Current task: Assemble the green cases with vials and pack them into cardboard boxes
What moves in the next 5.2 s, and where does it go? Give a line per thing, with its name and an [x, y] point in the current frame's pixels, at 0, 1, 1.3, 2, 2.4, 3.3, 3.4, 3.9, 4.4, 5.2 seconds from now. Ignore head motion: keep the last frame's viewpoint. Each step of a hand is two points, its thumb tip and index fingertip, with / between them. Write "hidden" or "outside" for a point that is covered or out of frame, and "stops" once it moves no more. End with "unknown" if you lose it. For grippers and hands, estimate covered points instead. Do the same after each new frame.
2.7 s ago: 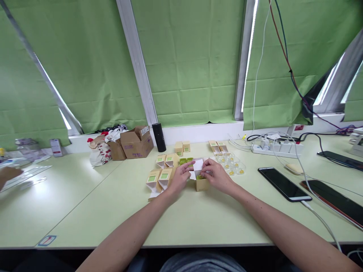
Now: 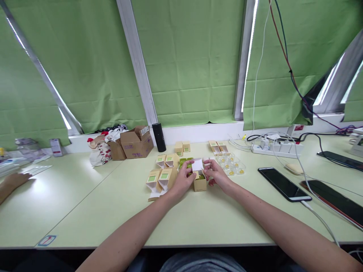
left hand: [200, 173]/[195, 164] [199, 173]/[194, 163] [199, 173]/[191, 162] [199, 174]/[196, 170] [198, 175]/[196, 171] [196, 174]/[197, 174] [195, 175]/[197, 176] [195, 177]/[195, 179] [194, 179]/[195, 181] [195, 180]/[194, 183]
right hand: [202, 172]/[204, 164] [200, 173]/[202, 166] [200, 173]/[202, 167] [200, 173]/[201, 166] [203, 170]/[203, 166] [203, 175]/[204, 177] [204, 175]/[204, 177] [206, 176]/[205, 179] [206, 178]/[206, 181] [206, 179]/[208, 183]

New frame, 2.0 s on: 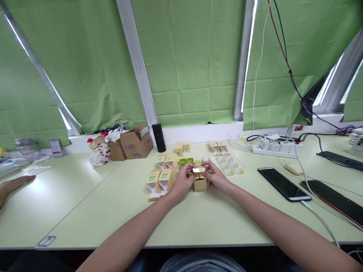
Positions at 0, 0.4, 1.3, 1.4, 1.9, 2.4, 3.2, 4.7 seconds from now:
left hand: [199, 174]/[196, 170] [198, 175]/[196, 171] [196, 175]/[197, 174] [195, 175]/[197, 176] [195, 177]/[195, 179] [194, 180]/[195, 181] [194, 180]/[194, 184] [188, 172]/[192, 174]
right hand: [200, 173]/[201, 167] [203, 170]/[203, 167] [203, 175]/[204, 177] [204, 175]/[204, 178] [206, 176]/[205, 179] [206, 178]/[206, 181] [206, 179]/[208, 183] [211, 174]/[207, 171]

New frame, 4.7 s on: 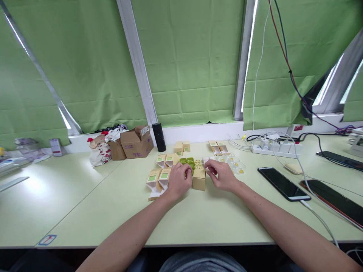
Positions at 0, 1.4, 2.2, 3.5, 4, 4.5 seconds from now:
small tan cardboard box: [199, 179] [201, 178] [201, 166] [187, 150] [186, 149] hidden
left hand: [188, 171]/[192, 173] [192, 171]/[195, 173] [199, 167]/[203, 158] [193, 159]/[194, 154] [194, 159]/[193, 151] [193, 157]/[193, 150]
right hand: [211, 173]/[207, 170] [214, 169]/[207, 166] [215, 167]/[209, 163] [211, 170]/[206, 167] stops

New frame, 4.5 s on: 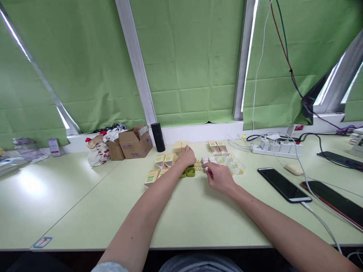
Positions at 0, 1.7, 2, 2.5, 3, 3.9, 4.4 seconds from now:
green case shell: [191, 172] [191, 173] [194, 176] [198, 173] [199, 167] stops
left hand: [192, 158]/[192, 151] [186, 175]/[187, 181] [189, 178]/[190, 184] [193, 177]/[194, 182] [193, 173]/[194, 162] [192, 170]/[195, 162] [193, 169]/[193, 162]
right hand: [210, 172]/[204, 169] [202, 183]/[201, 179] [205, 181]/[201, 174] [204, 178]/[198, 161] [205, 173]/[203, 156] [203, 171]/[203, 158] [202, 170]/[201, 158]

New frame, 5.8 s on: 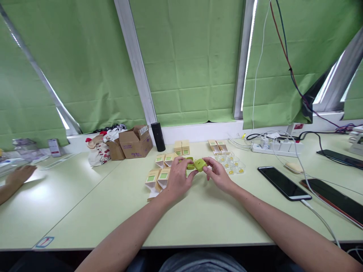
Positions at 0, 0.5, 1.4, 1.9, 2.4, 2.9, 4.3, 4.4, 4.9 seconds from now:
green case shell: [200, 164] [196, 165] [191, 163] [191, 163] [194, 164] [194, 165] [197, 169] stops
left hand: [195, 170]/[194, 164] [195, 170]/[197, 160] [193, 169]/[189, 158] [193, 168]/[189, 158] [196, 171]/[191, 160] [197, 171]/[192, 161] [197, 176]/[197, 164] stops
right hand: [202, 167]/[200, 163] [204, 165]/[200, 163] [202, 175]/[199, 174] [203, 169]/[200, 170] [205, 160]/[203, 164] [206, 161]/[205, 161] [204, 167]/[200, 168] [204, 168]/[200, 169] [204, 168]/[201, 172]

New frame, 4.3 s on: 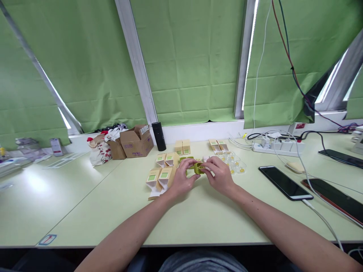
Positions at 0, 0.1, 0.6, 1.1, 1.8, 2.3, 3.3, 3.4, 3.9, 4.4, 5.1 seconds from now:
left hand: [198, 175]/[198, 163] [199, 175]/[199, 163] [200, 176]/[200, 164] [200, 176]/[200, 165] [200, 177]/[201, 166] [198, 176]/[201, 164] [195, 168]/[195, 168] stops

